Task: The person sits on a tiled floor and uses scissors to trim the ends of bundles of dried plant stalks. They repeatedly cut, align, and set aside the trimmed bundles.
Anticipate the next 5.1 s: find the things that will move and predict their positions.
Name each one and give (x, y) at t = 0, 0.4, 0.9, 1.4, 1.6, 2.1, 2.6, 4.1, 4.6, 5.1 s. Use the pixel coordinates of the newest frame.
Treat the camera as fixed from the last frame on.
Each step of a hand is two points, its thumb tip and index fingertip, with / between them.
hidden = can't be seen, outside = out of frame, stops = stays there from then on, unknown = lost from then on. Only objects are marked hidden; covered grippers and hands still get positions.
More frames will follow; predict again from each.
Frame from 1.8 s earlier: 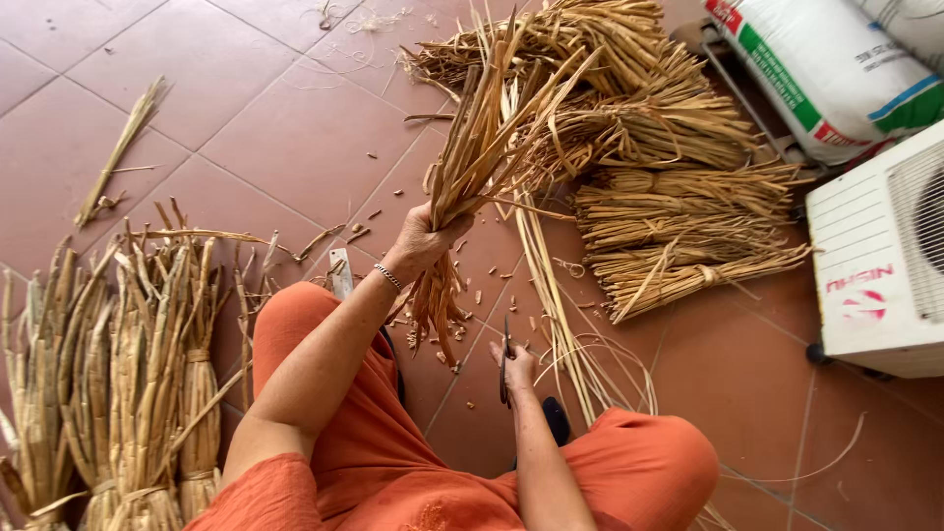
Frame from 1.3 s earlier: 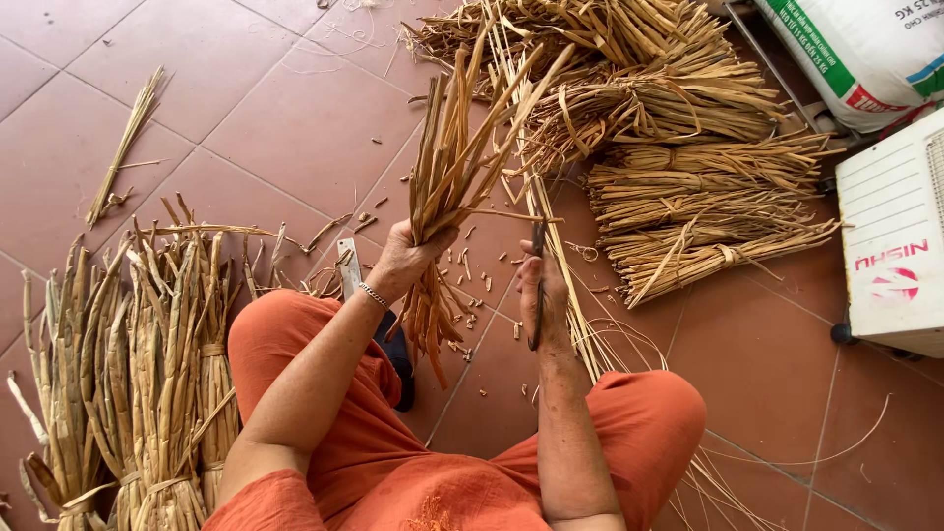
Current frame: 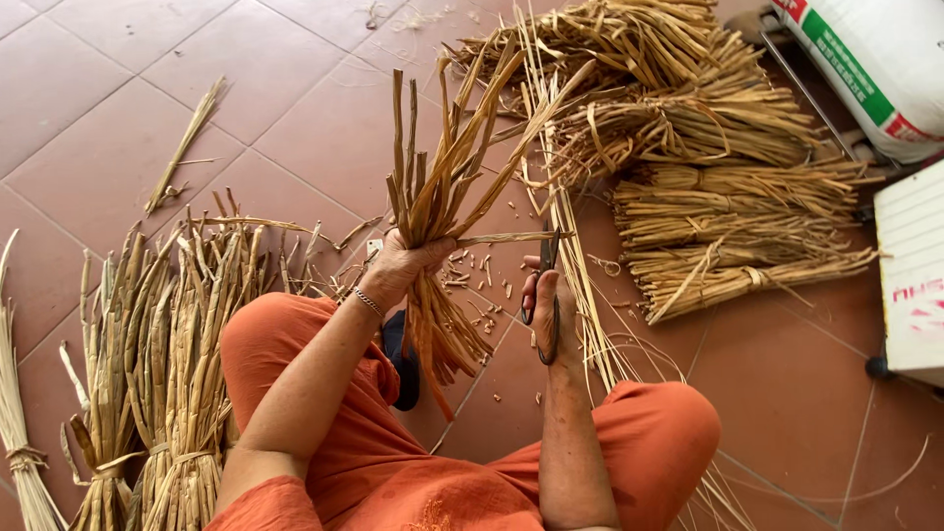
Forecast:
black scissors: (547, 288) (563, 296) (516, 383) (523, 395) stops
small loose bundle of dried stalks: (428, 221) (398, 210) (427, 206) (450, 224) (456, 219) (506, 247) (569, 254) (675, 293) (649, 263) (455, 199)
left hand: (449, 243)/(450, 242) (424, 221)/(422, 212) (451, 218)/(447, 214) (472, 246)/(472, 232) (484, 250)/(481, 229) (509, 300)/(491, 227) (482, 266)/(476, 223) (520, 364)/(528, 328) (541, 368)/(545, 356) (488, 215)/(479, 207)
right hand: (555, 275)/(527, 263) (561, 274)/(549, 283) (507, 381)/(520, 360) (515, 299)/(532, 276) (467, 339)/(511, 259) (465, 305)/(478, 276) (542, 250)/(534, 247) (693, 255)/(678, 257) (683, 238)/(669, 221) (478, 301)/(517, 228)

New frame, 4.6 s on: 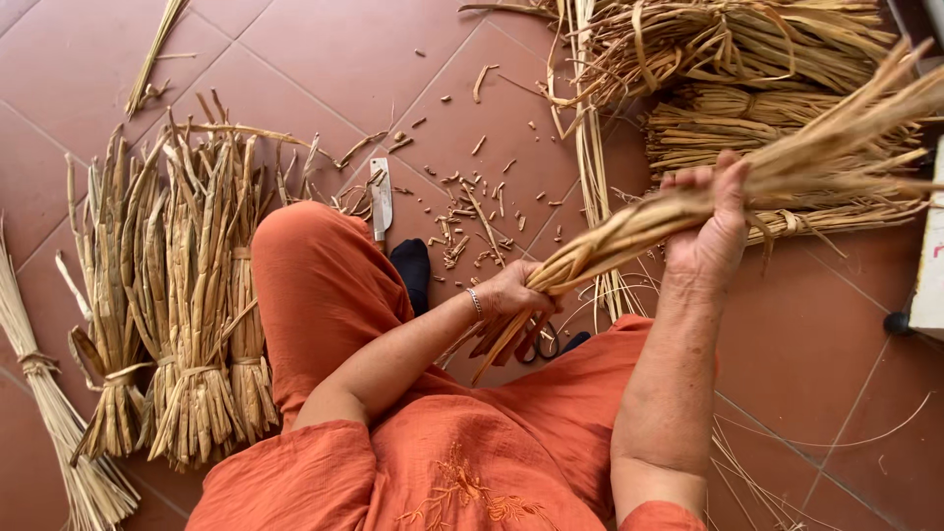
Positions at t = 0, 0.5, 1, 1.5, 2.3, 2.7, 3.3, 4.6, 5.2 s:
small loose bundle of dried stalks: (693, 199) (473, 109) (396, 38) (380, 53) (310, 74) (360, 85) (462, 76) (453, 53) (330, 45)
single thin dried stalk: hidden hidden hidden hidden (596, 188) (662, 97) hidden (501, 184) (501, 184)
crooked pale stalk scraps: (258, 133) (258, 133) (258, 133) (258, 133) (258, 133) (258, 133) (258, 133) (258, 133) (232, 123)
left hand: (555, 307)/(560, 294) (510, 133)/(500, 123) (443, 53)/(426, 45) (445, 73)/(433, 79) (362, 74)/(346, 76) (401, 94)/(392, 90) (509, 134)/(501, 130) (421, 168)/(435, 148) (308, 157)/(309, 148)
right hand: (744, 172)/(726, 150) (495, 235)/(542, 150) (555, 187)/(531, 185) (487, 184)/(514, 169) (669, 194)/(681, 186) (682, 191)/(689, 175) (476, 212)/(523, 137) (478, 130)/(491, 92) (396, 132)/(392, 87)

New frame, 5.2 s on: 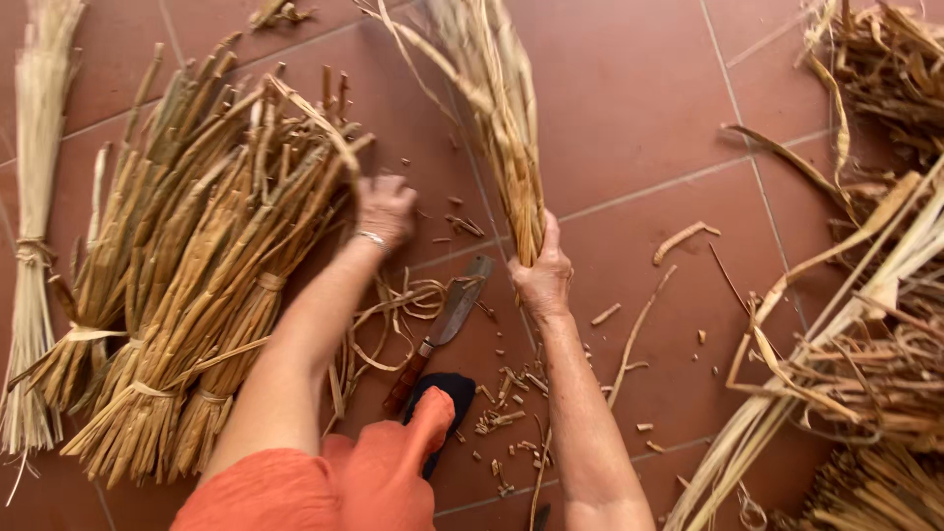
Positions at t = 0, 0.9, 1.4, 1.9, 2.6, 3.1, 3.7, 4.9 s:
small loose bundle of dried stalks: (501, 118) (550, 248) stops
crooked pale stalk scraps: (332, 136) (363, 209) stops
left hand: (402, 203)/(411, 194) (449, 254)/(453, 238) (434, 321)/(435, 307) (471, 334)/(469, 322) (496, 382)/(498, 368) (447, 345)/(447, 334) (482, 379)/(487, 367) outside
right hand: (514, 256)/(547, 202) (587, 475)/(605, 460) outside outside outside outside outside outside

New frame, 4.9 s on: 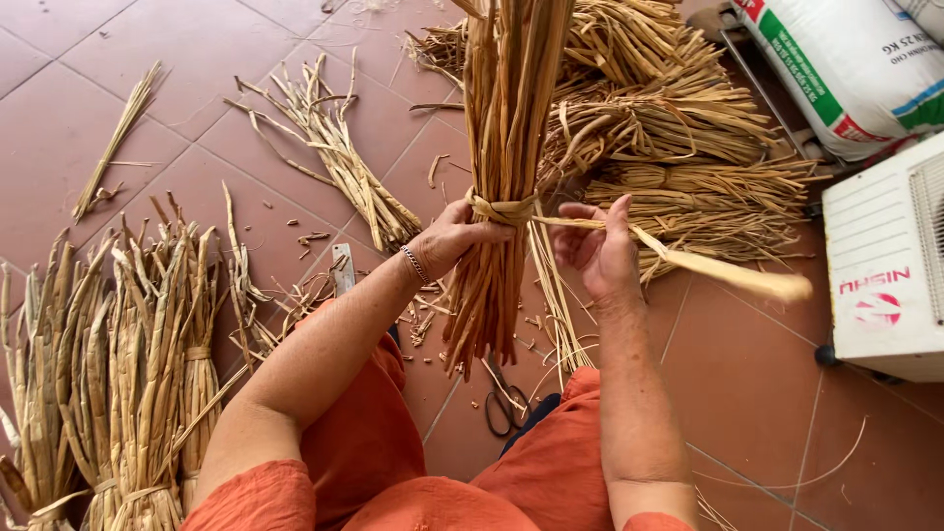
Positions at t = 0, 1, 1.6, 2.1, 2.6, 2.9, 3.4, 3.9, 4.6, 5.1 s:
thick bundle of golden-brown stalks: (504, 184) (518, 188) (523, 193) (535, 196) (512, 208) (473, 188) (502, 190) (513, 192) (498, 186) (484, 181)
left hand: (506, 232)/(514, 209) (519, 240)/(508, 221) (521, 245)/(507, 210) (517, 250)/(491, 194) (501, 258)/(485, 191) (495, 226)/(478, 182) (484, 217)/(484, 183) (497, 224)/(498, 215) (491, 219)/(480, 209) (450, 149)/(445, 165)
right hand: (632, 198)/(569, 211) (509, 228)/(526, 224) (521, 232)/(529, 224) (500, 241)/(519, 251) (508, 228)/(525, 226) (479, 255)/(501, 226) (482, 262)/(486, 228) (498, 261)/(501, 233) (486, 262)/(496, 243) (473, 261)/(479, 240)

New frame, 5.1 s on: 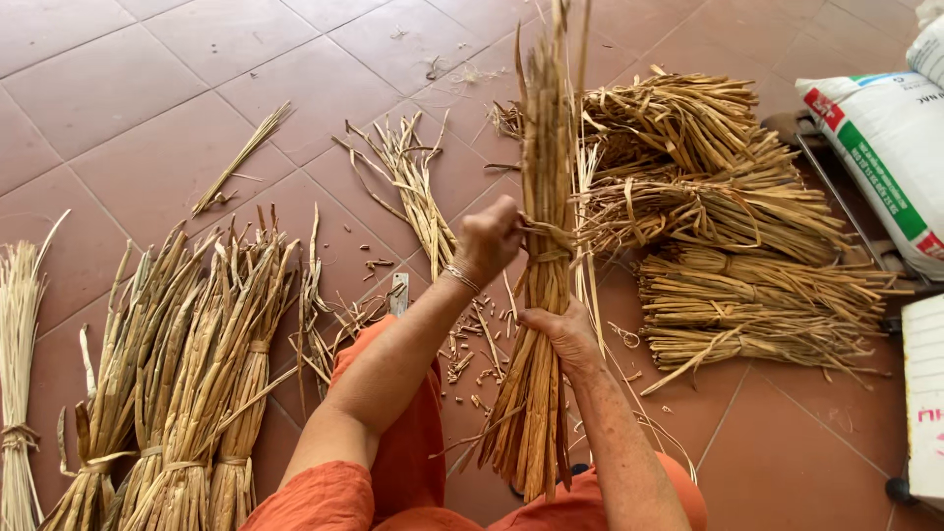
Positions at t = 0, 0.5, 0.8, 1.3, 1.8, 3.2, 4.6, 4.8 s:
thick bundle of golden-brown stalks: (547, 243) (644, 219) (627, 221) (547, 234) (568, 266) (527, 233) (504, 221) (595, 274)
left hand: (521, 211)/(515, 224) (496, 196)/(513, 219) (556, 254)/(568, 245) (554, 287)/(559, 276) (562, 313)/(566, 298) (554, 244)/(540, 219) (523, 259)/(510, 215) (553, 324)/(548, 254)
right hand: (526, 316)/(534, 297) (589, 281)/(588, 250) (580, 274)/(607, 243) (519, 324)/(554, 266) (598, 278)/(606, 275) (534, 307)/(555, 301) (543, 332)/(570, 293) (571, 321)/(572, 279)

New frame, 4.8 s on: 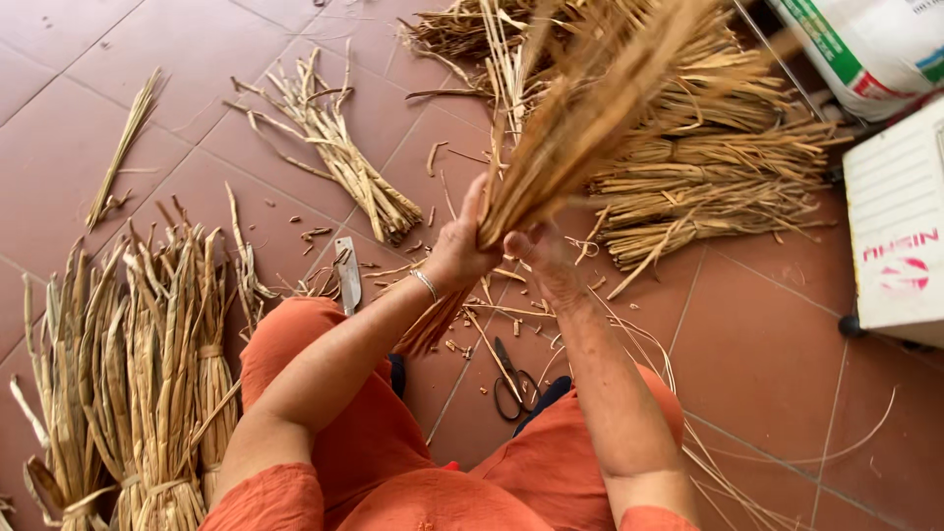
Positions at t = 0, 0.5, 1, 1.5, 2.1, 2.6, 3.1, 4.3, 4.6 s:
thick bundle of golden-brown stalks: (531, 184) (589, 201) (631, 199) (617, 200) (672, 244) (660, 240) (573, 203) (551, 188) (544, 194)
few dark brown stalks: hidden hidden hidden hidden (330, 130) (325, 277) stops
left hand: (501, 246)/(479, 173) (507, 284)/(514, 222) (551, 288)/(532, 220) (535, 229)/(540, 219) (324, 139)/(329, 143) (422, 244)/(412, 188) (554, 258)/(546, 207) (526, 255)/(506, 184) (534, 272)/(524, 202)
right hand: (513, 240)/(509, 195) (584, 223)/(585, 184) (581, 215)/(599, 183) (563, 217)/(573, 193) (695, 212)/(706, 201) (671, 213)/(692, 193) (525, 205)/(550, 185) (499, 228)/(516, 193) (494, 217)/(504, 201)

